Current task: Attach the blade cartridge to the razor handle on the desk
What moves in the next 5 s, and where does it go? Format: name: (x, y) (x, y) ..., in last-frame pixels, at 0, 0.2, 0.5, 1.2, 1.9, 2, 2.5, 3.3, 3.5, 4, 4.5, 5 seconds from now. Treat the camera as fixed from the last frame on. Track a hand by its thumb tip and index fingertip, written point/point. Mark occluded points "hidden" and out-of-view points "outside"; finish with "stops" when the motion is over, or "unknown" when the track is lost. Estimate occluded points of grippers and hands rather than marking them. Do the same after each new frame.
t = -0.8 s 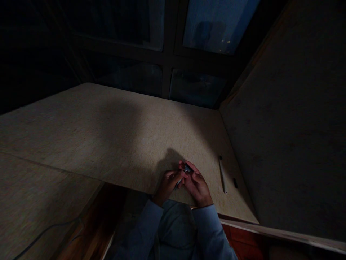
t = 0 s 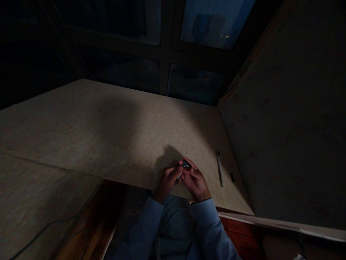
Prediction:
razor handle: (180, 176) (180, 175) (181, 175) (181, 177) (182, 175) (183, 175) (182, 176) (192, 177) (199, 183) (210, 167) stops
razor blade cartridge with green strip: (187, 165) (187, 164) (188, 164) (189, 166) (191, 165) (190, 165) (191, 165) (201, 168) (211, 169) (214, 156) (209, 154) (210, 153)
left hand: (182, 166)/(181, 178) (183, 166)/(182, 178) (185, 166)/(185, 176) (185, 167)/(186, 176) (187, 166)/(185, 176) (186, 165)/(186, 175) (185, 165)/(186, 175) (195, 177)/(195, 179) (208, 180)/(204, 179) (215, 159)/(211, 163) (213, 158)/(208, 159) (211, 160)/(205, 167)
right hand: (190, 169)/(184, 159) (191, 170)/(185, 159) (192, 170)/(187, 160) (194, 170)/(189, 160) (194, 170)/(191, 160) (194, 170)/(191, 160) (195, 169)/(191, 161) (205, 173)/(199, 165) (215, 173)/(208, 166) (214, 183)/(209, 181) (215, 183)/(211, 182) (230, 182)/(227, 178)

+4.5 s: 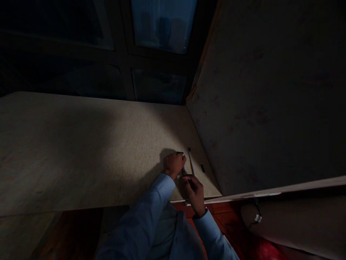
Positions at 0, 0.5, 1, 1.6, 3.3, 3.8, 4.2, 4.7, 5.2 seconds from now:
small dark blade cartridge: (203, 168) (203, 168) hidden hidden hidden hidden (198, 161) stops
clear plastic cartridge case: hidden (199, 173) hidden hidden hidden hidden hidden (197, 162) (197, 162)
left hand: (184, 156)/(180, 158) (180, 159)/(178, 166) (173, 161)/(171, 168) (173, 161)/(171, 168) (173, 160)/(172, 167) (172, 159)/(171, 167) (172, 159)/(171, 167) (170, 164)/(168, 172) (163, 176)/(162, 184)
right hand: (185, 180)/(182, 180) (198, 175)/(196, 171) (206, 173)/(199, 169) (203, 173)/(200, 171) unknown

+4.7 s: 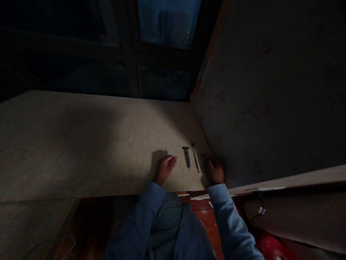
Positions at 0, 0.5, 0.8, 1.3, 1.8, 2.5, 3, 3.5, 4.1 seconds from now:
left hand: (177, 157)/(175, 165) (170, 168)/(170, 175) (171, 168)/(170, 175) (170, 168)/(169, 176) (154, 168)/(156, 176) (141, 165)/(143, 174) (141, 165)/(143, 172) stops
right hand: (208, 159)/(206, 158) (201, 163)/(200, 162) (202, 163)/(200, 162) (205, 165)/(203, 165) (165, 172)/(163, 175) (163, 170)/(162, 172) (163, 171)/(162, 172) (165, 171)/(162, 173) (167, 172)/(165, 173)

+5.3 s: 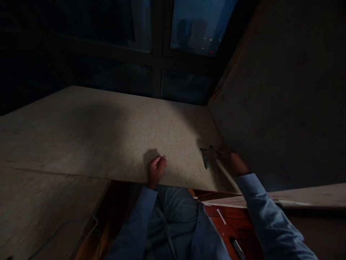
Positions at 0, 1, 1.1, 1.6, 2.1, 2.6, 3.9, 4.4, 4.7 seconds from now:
razor handle: (205, 160) (205, 160) (205, 160) (205, 160) (205, 160) (205, 160) (161, 158) (118, 159) (121, 154)
razor blade cartridge with green strip: (204, 149) (204, 149) (204, 149) (204, 149) (204, 149) (204, 149) (162, 146) (121, 149) (126, 146)
white toothbrush with dark bristles: (214, 159) (214, 159) (214, 159) (214, 159) (214, 159) (211, 156) (210, 158) (159, 157) (151, 157)
small dark blade cartridge: (220, 156) (141, 154) stops
clear plastic cartridge case: (220, 157) (140, 155) stops
left hand: (165, 157)/(166, 164) (166, 164)/(169, 163) (167, 164)/(169, 164) (171, 170)/(173, 168) (171, 161)/(170, 168) (185, 159)/(184, 160) (164, 166)/(163, 166) (118, 165)/(117, 167) (119, 159)/(118, 161)
right hand: (216, 155)/(216, 147) (136, 158)/(138, 153) (134, 158)/(138, 153) (148, 153)/(148, 147) (213, 158)/(211, 155) (211, 158)/(212, 159) (210, 159)/(211, 162) (162, 159)/(163, 163) (152, 158)/(153, 157)

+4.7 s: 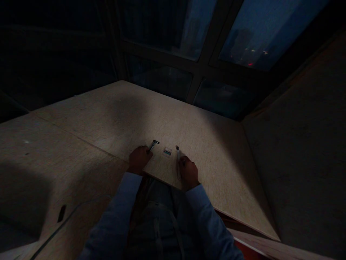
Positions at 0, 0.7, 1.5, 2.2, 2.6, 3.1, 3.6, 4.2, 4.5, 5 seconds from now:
left hand: (150, 152)/(148, 153) (152, 148)/(150, 147) (175, 160)/(176, 157) (202, 174)/(206, 173) (202, 174)/(206, 173) (202, 175)/(205, 174) (184, 172)/(186, 169) (173, 167)/(171, 169) (174, 168)/(171, 169) (181, 168)/(179, 166)
right hand: (180, 160)/(179, 160) (172, 159)/(171, 154) (229, 175)/(223, 172) (238, 179)/(232, 176) stops

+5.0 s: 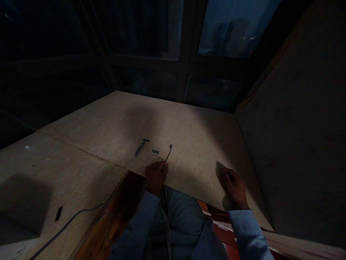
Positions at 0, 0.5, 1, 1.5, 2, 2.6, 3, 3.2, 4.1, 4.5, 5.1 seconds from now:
razor handle: (140, 148) (140, 148) (140, 148) (140, 148) (140, 148) (140, 148) (140, 148) (152, 152) (195, 171) (195, 170) (190, 168)
razor blade cartridge with green strip: (146, 140) (146, 140) (146, 140) (146, 140) (146, 140) (146, 140) (145, 142) (157, 143) (201, 159) (202, 165) (196, 156)
left hand: (167, 165)/(166, 164) (166, 165)/(166, 165) (168, 167)/(170, 163) (164, 160)/(164, 160) (164, 158)/(164, 160) (139, 150)/(134, 145) (139, 151)/(140, 152) (150, 157)/(151, 156) (199, 171)/(198, 167) (198, 169)/(196, 171) (192, 164)/(191, 160)
right hand: (223, 172)/(220, 170) (223, 171)/(221, 170) (223, 171)/(220, 170) (223, 171)/(221, 170) (223, 172)/(220, 170) (223, 173)/(220, 171) (223, 173)/(220, 171) (223, 172)/(220, 171) (223, 169)/(220, 169) (221, 169)/(219, 168) (203, 173)/(199, 171)

